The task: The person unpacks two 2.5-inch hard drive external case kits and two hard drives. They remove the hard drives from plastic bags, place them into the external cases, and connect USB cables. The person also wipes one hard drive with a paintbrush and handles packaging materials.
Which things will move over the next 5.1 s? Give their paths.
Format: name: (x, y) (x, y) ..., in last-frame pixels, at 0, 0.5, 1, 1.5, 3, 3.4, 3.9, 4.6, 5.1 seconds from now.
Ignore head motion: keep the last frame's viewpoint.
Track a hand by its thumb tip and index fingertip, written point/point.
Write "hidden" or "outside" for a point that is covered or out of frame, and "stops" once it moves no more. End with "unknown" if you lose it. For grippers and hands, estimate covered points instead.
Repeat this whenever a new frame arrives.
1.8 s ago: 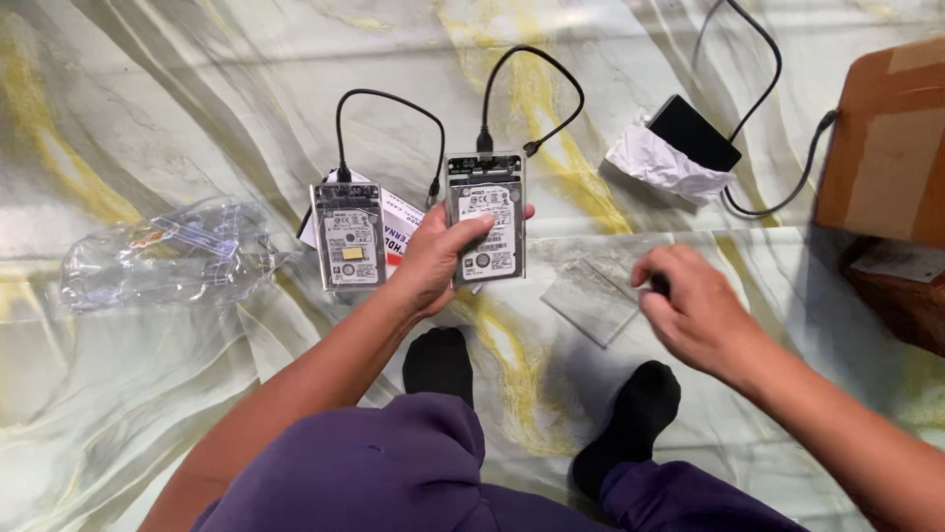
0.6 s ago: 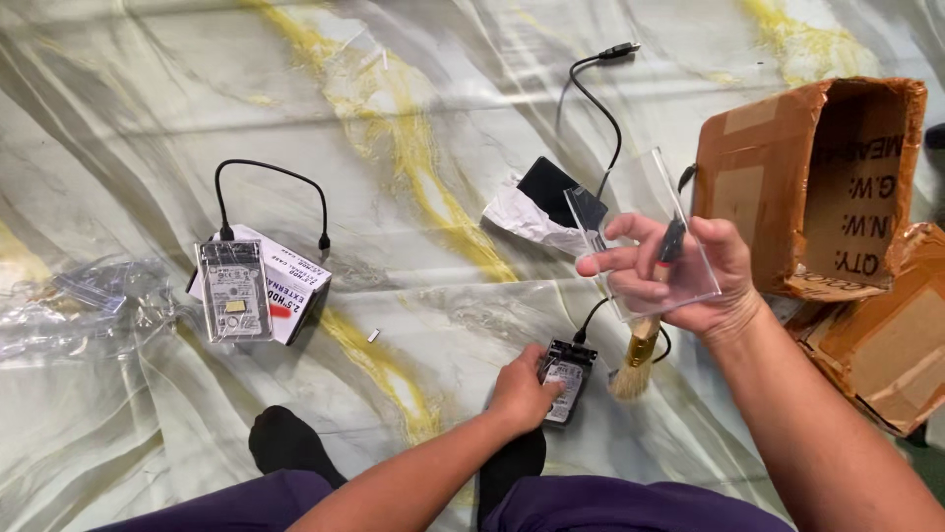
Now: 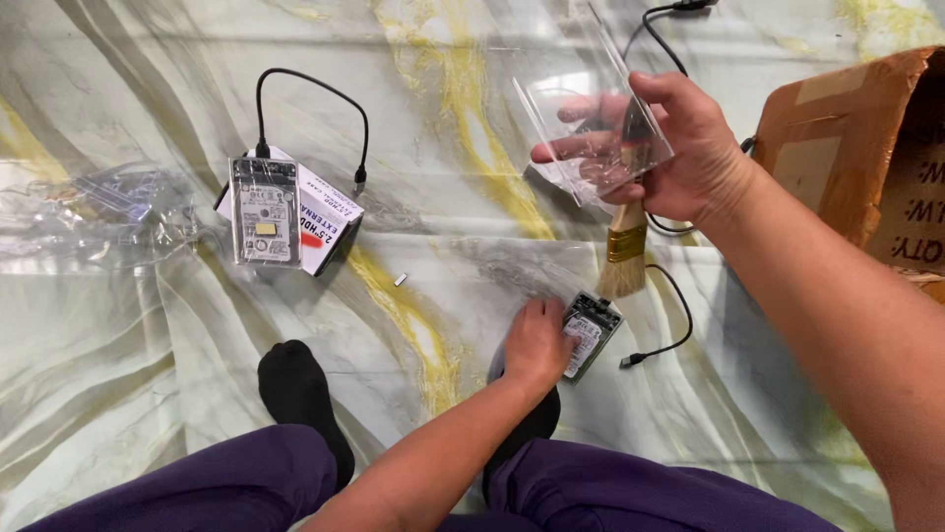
clear plastic case lid: (585, 106) (472, 182) (419, 162) (462, 198) (505, 332) stops
wooden paintbrush: (629, 204) (537, 260) (555, 143) (430, 220) (590, 140) (551, 190) (532, 156) (570, 133) (568, 158)
small black adhesive foam pad: (400, 279) (400, 279) (400, 279) hidden hidden (413, 264) (464, 217) (465, 202) hidden
left hand: (578, 341)/(564, 310) (397, 131)/(478, 103) (340, 107)/(428, 90) (396, 128)/(482, 119) (446, 285)/(432, 267) (425, 266)/(419, 265) (471, 220)/(476, 223) (472, 207)/(474, 182) (461, 191)/(467, 180)
right hand: (651, 81)/(573, 121) (518, 152)/(480, 200) (624, 31)/(586, 78) (465, 174)/(471, 165) (604, 119)/(605, 115) (560, 183)/(555, 177) (541, 144)/(539, 129) (575, 123)/(574, 116) (577, 133)/(574, 122)

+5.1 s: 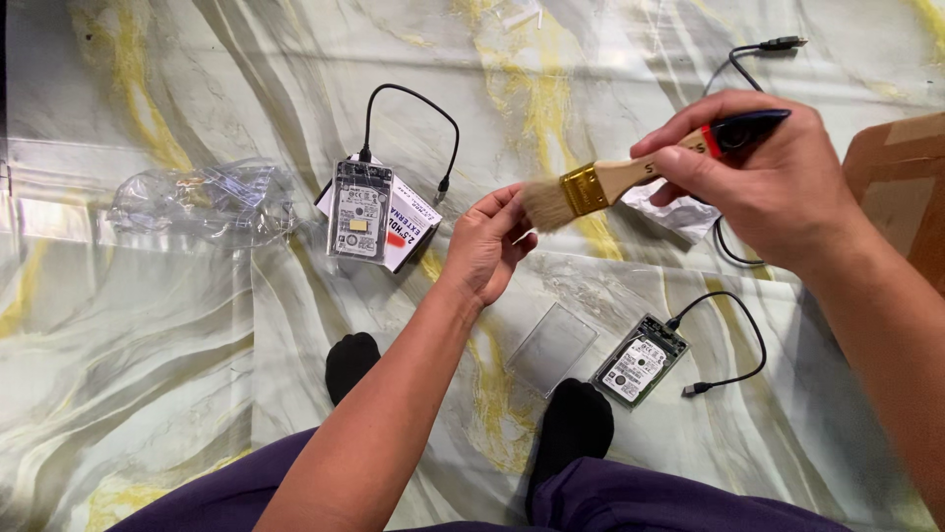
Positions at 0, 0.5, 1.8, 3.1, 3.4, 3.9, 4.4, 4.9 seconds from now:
wooden paintbrush: (653, 167) (773, 410) (729, 443) stops
small black adhesive foam pad: hidden hidden (625, 322) (575, 187) (603, 169) (593, 162) (594, 161) (604, 157)
left hand: (523, 196)/(528, 186) (591, 309)/(591, 290) (579, 289)/(578, 282) (560, 193)/(561, 190) (582, 179)/(584, 174) (567, 164)/(539, 142) (568, 167)/(538, 148) (589, 170)/(591, 154)
right hand: (660, 145)/(656, 134) (754, 375)/(792, 384) (628, 334)/(626, 321) (585, 194)/(577, 188) (599, 176)/(597, 174) (605, 179)/(614, 148) (597, 183)/(598, 145) (606, 173)/(598, 169)

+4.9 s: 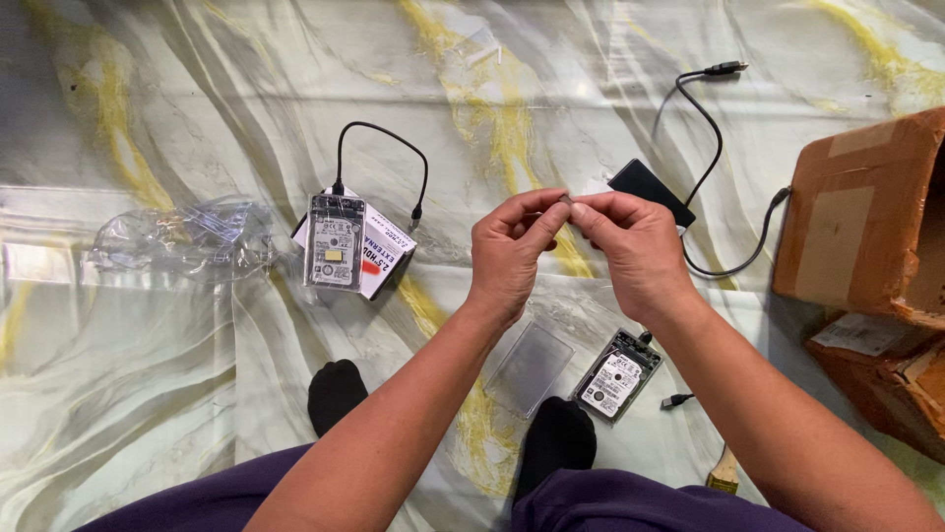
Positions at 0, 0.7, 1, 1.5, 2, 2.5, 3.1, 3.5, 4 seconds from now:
hard drive in clear case with USB cable: (617, 377) (617, 377) (617, 377) (617, 377) (624, 370) (636, 378) (650, 273) (613, 244) (549, 196)
small black adhesive foam pad: (569, 201) (553, 202) (586, 308) (586, 308) (685, 340) (713, 402) (840, 365) (697, 342) (582, 244)
left hand: (561, 210)/(563, 194) (550, 219)/(545, 202) (553, 262)/(549, 257) (509, 275)/(497, 283) (612, 378)/(602, 365) (640, 386)/(619, 346) (645, 278)/(643, 243) (612, 263)/(598, 215) (553, 215)/(535, 176)
right hand: (578, 211)/(571, 207) (582, 229)/(589, 165) (600, 236)/(596, 231) (588, 309)/(592, 295) (649, 335)/(654, 333) (667, 391)/(662, 386) (693, 299)/(703, 293) (640, 284)/(630, 269) (569, 373)/(543, 340)

